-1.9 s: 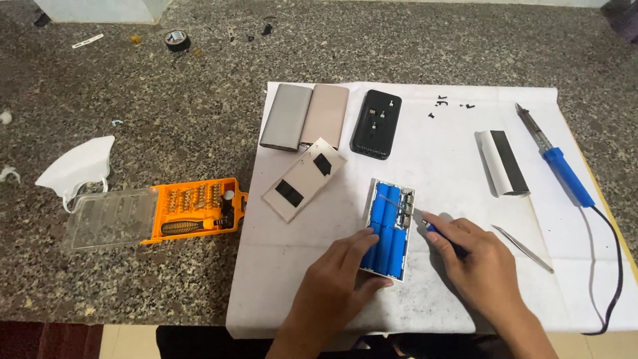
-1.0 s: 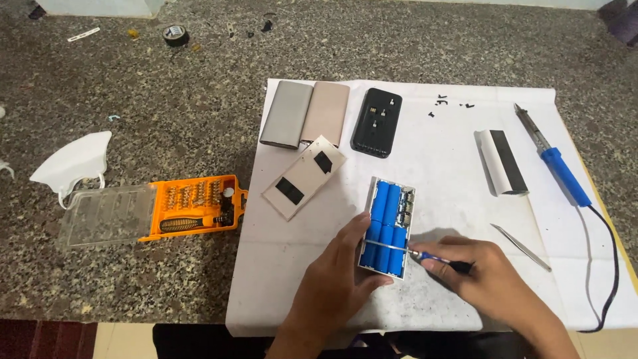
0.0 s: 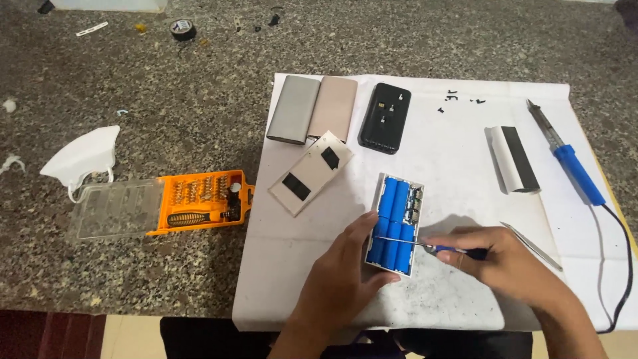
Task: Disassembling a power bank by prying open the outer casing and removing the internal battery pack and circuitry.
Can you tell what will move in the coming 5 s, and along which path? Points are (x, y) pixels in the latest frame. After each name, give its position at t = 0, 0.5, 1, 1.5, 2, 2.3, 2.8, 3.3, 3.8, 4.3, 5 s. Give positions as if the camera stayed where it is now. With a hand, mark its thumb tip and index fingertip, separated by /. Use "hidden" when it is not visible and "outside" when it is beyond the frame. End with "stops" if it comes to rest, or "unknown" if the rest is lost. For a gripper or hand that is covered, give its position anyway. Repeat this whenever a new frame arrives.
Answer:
blue-handled screwdriver: (432, 248) (436, 238) (436, 228) (439, 241) (438, 237) (447, 228) (460, 220) stops
white casing cover with black pads: (311, 174) (311, 174) (311, 174) (311, 174) (309, 183) (295, 191) stops
left hand: (397, 283)/(373, 218) (396, 282)/(373, 219) (396, 283)/(373, 220) (389, 265)/(355, 202) (317, 210)/(282, 163) (339, 222)/(307, 178) (428, 287)/(410, 211) (428, 284)/(413, 213) (428, 276)/(409, 208) (439, 289)/(398, 200) (436, 284)/(392, 203)
right hand: (439, 259)/(419, 240) (440, 248)/(419, 229) (441, 239)/(424, 220) (440, 250)/(427, 235) (440, 247)/(429, 232) (447, 237)/(442, 217) (461, 230)/(458, 213) stops

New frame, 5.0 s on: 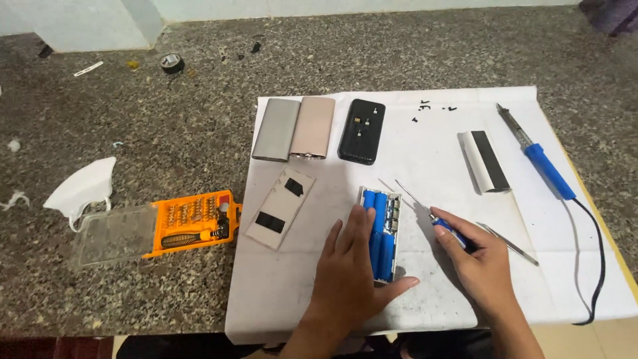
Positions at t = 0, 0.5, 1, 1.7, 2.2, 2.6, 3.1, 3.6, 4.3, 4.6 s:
blue-handled screwdriver: (437, 219) (456, 199) (445, 203) (447, 208) (445, 207) (444, 209) (445, 208) (445, 208) (446, 208) (446, 213)
left hand: (416, 285)/(368, 211) (403, 294)/(372, 208) (409, 275)/(363, 203) (366, 199)/(372, 166) (363, 200)/(371, 158) (360, 206)/(373, 159) (387, 231)/(381, 169) (392, 230)/(380, 170) (381, 222)/(381, 172) (380, 220)/(379, 173)
right hand: (437, 229)/(433, 213) (450, 223)/(456, 191) (456, 220)/(458, 201) (450, 223)/(451, 208) (448, 224)/(450, 211) (447, 224)/(449, 212) (447, 224)/(449, 212) (447, 224)/(448, 211) (450, 225)/(450, 211) (487, 223)/(487, 214)

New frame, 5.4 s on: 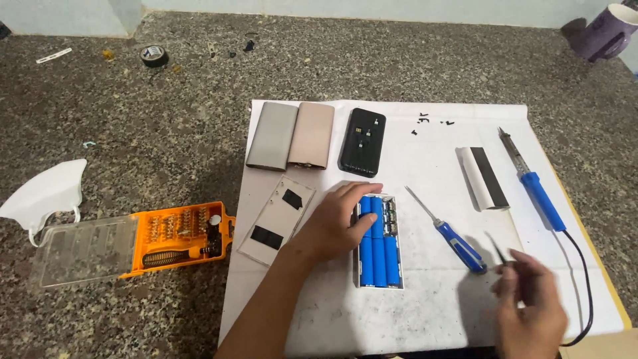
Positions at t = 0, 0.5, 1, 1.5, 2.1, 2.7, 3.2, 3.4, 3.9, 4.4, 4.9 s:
metal tweezers: (501, 255) (422, 281) (422, 284) (427, 282) (428, 285) (517, 270) (517, 235) stops
white casing cover with black pads: (278, 220) (278, 220) (278, 220) (278, 220) (278, 220) (278, 220) (278, 220) (281, 223) (293, 249) stops
white and black cleaning brush: (483, 178) (483, 178) (483, 178) (483, 178) (483, 178) (483, 178) (483, 178) (479, 178) (487, 212) (414, 228) (324, 228)
left hand: (373, 216)/(380, 187) (370, 216)/(381, 190) (372, 219)/(380, 194) (393, 286)/(395, 236) (395, 283)/(394, 242) (395, 284)/(402, 232) (303, 235)/(284, 197) (295, 239)/(277, 204) (312, 267)/(289, 238) (311, 285)/(272, 248) (308, 282)/(262, 247)
right hand: (508, 270)/(514, 252) (422, 286)/(423, 279) (419, 281)/(418, 270) (423, 281)/(421, 270) (425, 286)/(422, 273) (504, 264)/(512, 249) (502, 219)/(517, 194) (471, 198)/(493, 171) (494, 223)/(462, 206) (399, 240)/(386, 225) (309, 229)/(302, 209)

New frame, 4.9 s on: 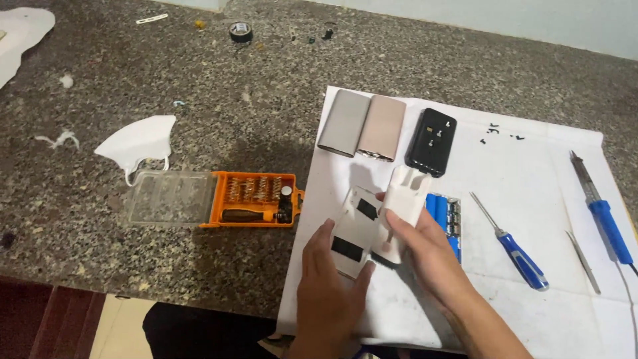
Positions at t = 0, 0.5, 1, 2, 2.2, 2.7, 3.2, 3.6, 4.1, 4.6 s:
white casing cover with black pads: (356, 231) (358, 219) (365, 196) (367, 215) (367, 220) (367, 219) (366, 219) (366, 224) (364, 222) (361, 216)
white and black cleaning brush: (401, 214) (370, 233) (381, 203) (378, 256) (402, 190) (388, 186) (396, 179) (374, 204) (385, 196) (384, 216)
left hand: (369, 265)/(329, 224) (369, 275)/(333, 225) (379, 261)/(329, 221) (369, 243)/(343, 219) (379, 251)/(340, 216) (379, 253)/(336, 213) (379, 254)/(329, 210) (377, 252)/(323, 211) (377, 252)/(325, 210) (373, 252)/(334, 211)
right hand: (389, 212)/(377, 194) (347, 261)/(351, 238) (358, 222)/(372, 209) (361, 270)/(365, 246) (373, 207)/(386, 190) (366, 200)/(370, 186) (375, 185)/(384, 171) (354, 221)/(352, 202) (368, 211)/(365, 196) (366, 238)/(360, 223)

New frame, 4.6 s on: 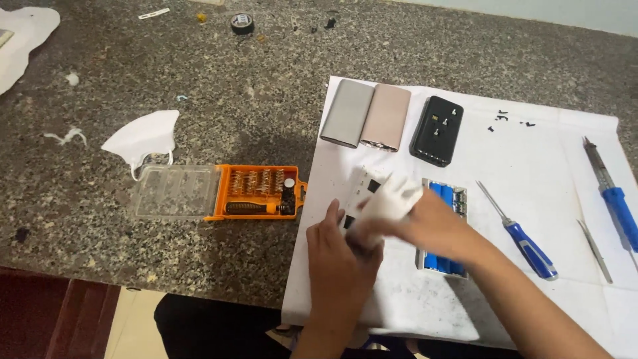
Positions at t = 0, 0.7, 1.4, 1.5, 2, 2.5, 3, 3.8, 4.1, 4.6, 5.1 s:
white and black cleaning brush: (385, 207) (381, 200) (416, 157) (436, 152) (619, 229) (581, 214) (577, 219) (572, 220) stops
blue cylindrical battery cell: (458, 251) (458, 251) (458, 251) (458, 251) (458, 251) (458, 251) (458, 251) (458, 251) (458, 251) (464, 256) (427, 274)
left hand: (375, 244)/(335, 203) (378, 241)/(336, 203) (379, 243)/(339, 205) (378, 241)/(340, 203) (412, 246)/(407, 240) (354, 244)/(353, 245) unknown
right hand: (367, 230)/(361, 214) (367, 214)/(359, 188) (394, 164)/(397, 143) (406, 158)/(416, 133) (593, 219)/(623, 209) (576, 231)/(597, 218) (565, 240)/(591, 221) (556, 239)/(587, 221) (554, 240)/(585, 221) (555, 241)/(584, 222) (567, 234)/(587, 224)

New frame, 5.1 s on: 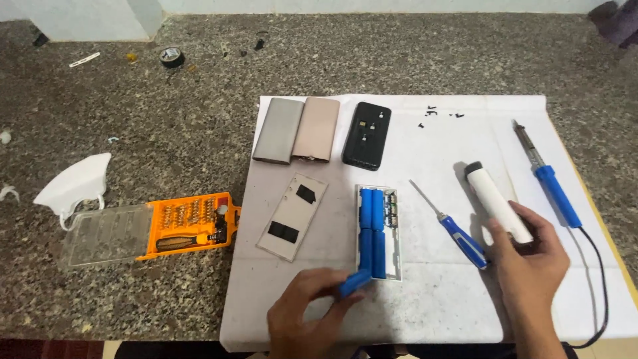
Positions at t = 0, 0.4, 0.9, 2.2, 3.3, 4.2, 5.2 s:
white and black cleaning brush: (497, 203) (534, 206) (357, 268) (354, 273) (352, 281) (340, 290) (346, 280)
blue cylindrical battery cell: (352, 284) (329, 285) (319, 288) (325, 286) (314, 284) (317, 280) (313, 274)
left hand: (362, 291)/(344, 274) (340, 298)/(320, 282) (321, 294)/(307, 271) (330, 295)/(306, 269) (319, 290)/(305, 269) (314, 291)/(299, 268) (315, 289)/(295, 263)
right hand: (496, 222)/(514, 208) (564, 206)/(567, 199) (345, 275)/(356, 250) (329, 285)/(343, 259) (325, 295)/(336, 268) (315, 298)/(331, 266) (321, 289)/(335, 260)

